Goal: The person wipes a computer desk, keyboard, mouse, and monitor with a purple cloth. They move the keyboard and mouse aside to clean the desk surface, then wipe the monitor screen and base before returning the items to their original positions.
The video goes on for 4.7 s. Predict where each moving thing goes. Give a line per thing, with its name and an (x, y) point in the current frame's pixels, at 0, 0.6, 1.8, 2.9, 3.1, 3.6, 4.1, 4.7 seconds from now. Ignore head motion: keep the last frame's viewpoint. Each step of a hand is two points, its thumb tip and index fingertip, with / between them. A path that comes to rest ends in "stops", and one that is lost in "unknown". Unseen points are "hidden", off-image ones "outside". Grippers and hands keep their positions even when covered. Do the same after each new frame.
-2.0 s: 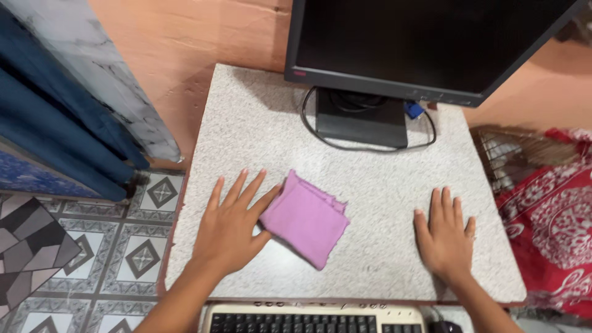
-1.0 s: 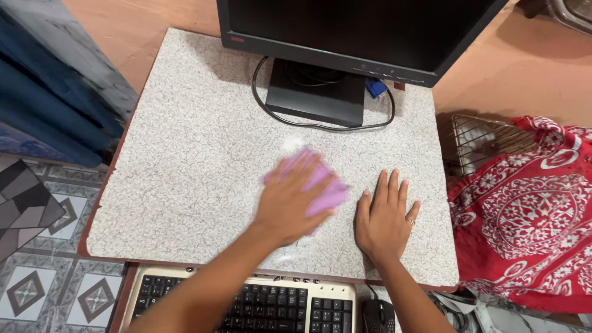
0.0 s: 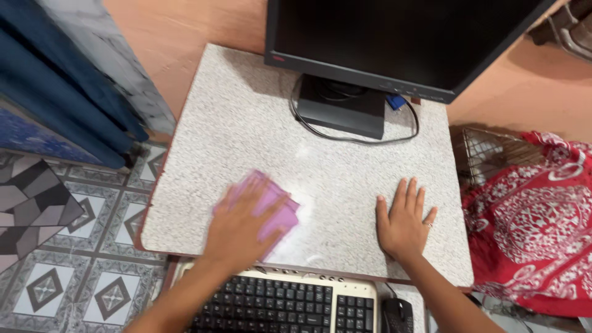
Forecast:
folded purple cloth: (259, 211) (276, 198) (259, 76) (292, 184) (292, 184) (287, 173) (394, 161) (271, 200)
left hand: (283, 228)/(286, 195) (296, 218)/(293, 177) (281, 94)/(277, 81) (259, 190)/(243, 153) (223, 178)/(205, 143) (217, 174)/(204, 144) (218, 175)/(208, 147) (219, 177)/(208, 148)
right hand: (381, 200)/(407, 180) (322, 163)/(362, 151) (320, 164)/(361, 153) (324, 159)/(355, 149) (324, 163)/(357, 149) (271, 186)/(295, 158) (386, 175)/(397, 151) (262, 223)/(276, 191)

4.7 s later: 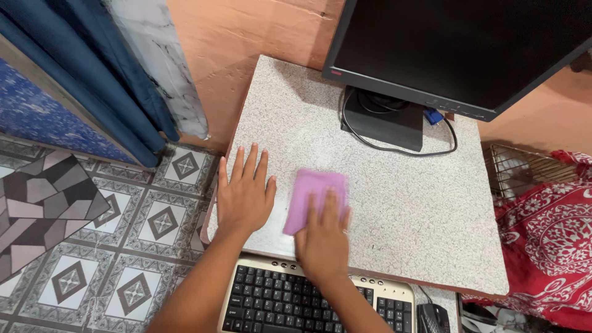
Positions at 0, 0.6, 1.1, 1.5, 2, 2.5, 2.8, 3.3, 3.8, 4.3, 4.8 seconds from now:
folded purple cloth: (316, 203) (477, 243) (394, 232) (465, 227) (400, 252) (476, 246) (381, 223) (461, 245) (389, 195) (416, 183) (485, 199)
left hand: (273, 179)/(263, 151) (286, 194)/(276, 160) (366, 226)/(338, 182) (363, 228)/(337, 180) (362, 228)/(338, 183) (366, 230)/(341, 184) (366, 242)/(339, 184) (350, 193)/(344, 161) (352, 183)/(341, 153) stops
right hand: (310, 225)/(324, 195) (475, 253)/(479, 236) (386, 258)/(380, 226) (460, 244)/(448, 216) (391, 282)/(388, 248) (448, 239)/(468, 222) (374, 252)/(370, 222) (442, 246)/(445, 236) (370, 199)/(372, 183) (396, 168)/(412, 151) (459, 193)/(468, 172)

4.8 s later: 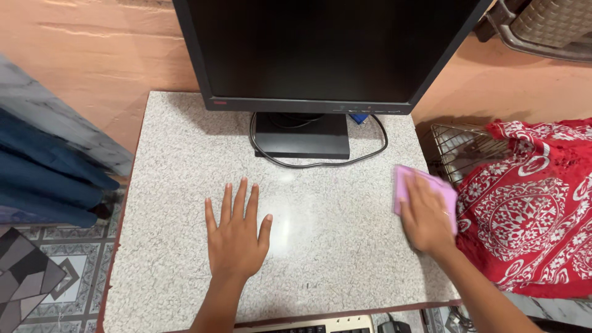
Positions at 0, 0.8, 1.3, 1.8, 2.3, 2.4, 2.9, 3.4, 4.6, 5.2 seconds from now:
folded purple cloth: (425, 198) (380, 245) (403, 162) (390, 131) (414, 190) (422, 213) (343, 251) (431, 195) (414, 239) (283, 235)
left hand: (269, 217)/(254, 187) (310, 225)/(330, 192) (374, 198)/(361, 157) (372, 194)/(356, 155) (366, 193)/(349, 157) (361, 200)/(345, 166) (249, 244)/(230, 204) (237, 234)/(224, 198) (223, 234)/(215, 206) (269, 233)/(266, 201)
right hand: (396, 198)/(403, 171) (368, 261)/(390, 211) (387, 164)/(417, 143) (375, 136)/(385, 110) (399, 200)/(420, 171) (407, 220)/(431, 192) (321, 254)/(360, 236) (411, 193)/(454, 186) (396, 241)/(403, 217) (388, 228)/(394, 224)

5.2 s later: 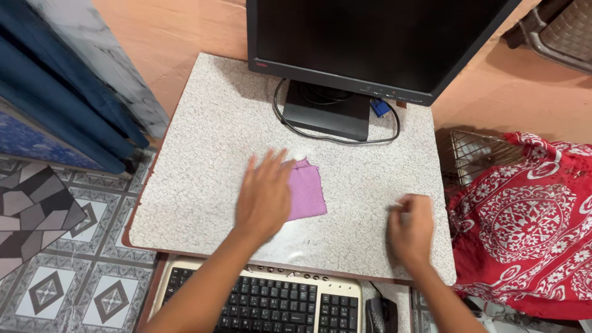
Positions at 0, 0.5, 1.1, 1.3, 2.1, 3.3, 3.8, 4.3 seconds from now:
folded purple cloth: (298, 191) (312, 195) (373, 188) (291, 154) (350, 220) (298, 215) (416, 227) (278, 220)
left hand: (286, 187)/(288, 160) (357, 213)/(351, 184) (383, 190)/(377, 157) (299, 156)/(295, 131) (362, 227)/(360, 188) (263, 215)/(257, 179) (251, 218)/(247, 184) (252, 221)/(247, 186)
right hand: (394, 206)/(401, 202) (418, 206)/(432, 195) (406, 200)/(413, 182) (405, 200)/(414, 183) (405, 202)/(414, 184) (300, 231)/(306, 199) (410, 244)/(425, 216) (272, 242)/(293, 211)

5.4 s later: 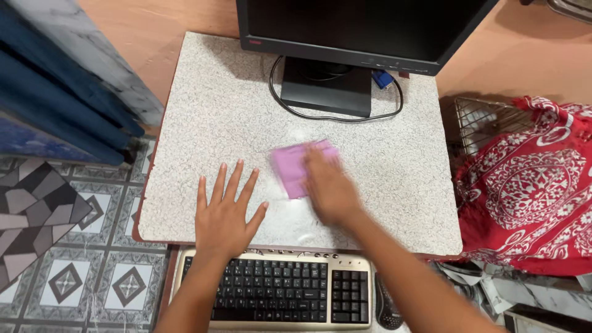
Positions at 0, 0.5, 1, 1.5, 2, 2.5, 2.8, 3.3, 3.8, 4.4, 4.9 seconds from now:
folded purple cloth: (306, 168) (403, 198) (419, 145) (417, 87) (431, 172) (428, 160) (330, 125) (272, 170) (398, 196) (395, 184) (278, 166)
left hand: (265, 202)/(256, 168) (327, 167)/(315, 139) (362, 162)/(359, 133) (361, 161)/(359, 130) (354, 162)/(349, 135) (273, 179)/(262, 141) (262, 168)/(246, 133) (245, 157)/(230, 127) (251, 160)/(239, 137) (255, 163)/(242, 138) (256, 164)/(244, 139)
right hand: (312, 181)/(315, 157) (388, 214)/(402, 188) (405, 158)/(420, 130) (402, 97)/(418, 75) (417, 186)/(437, 159) (407, 160)/(434, 145) (311, 132)/(332, 113) (264, 190)/(272, 154) (376, 196)/(412, 186) (383, 197)/(401, 168) (264, 187)/(276, 156)

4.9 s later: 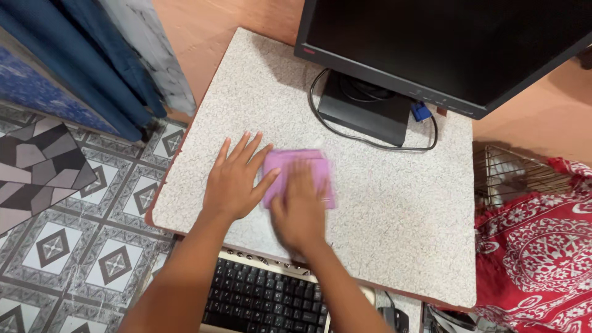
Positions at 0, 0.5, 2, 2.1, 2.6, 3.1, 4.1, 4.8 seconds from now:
folded purple cloth: (298, 179) (291, 186) outside outside outside (528, 65) outside outside
left hand: (278, 173)/(270, 145) (275, 170)/(263, 137) outside outside outside outside outside outside
right hand: (279, 198)/(296, 169) (388, 208)/(399, 180) outside outside outside (511, 68)/(543, 53) (328, 12)/outside outside

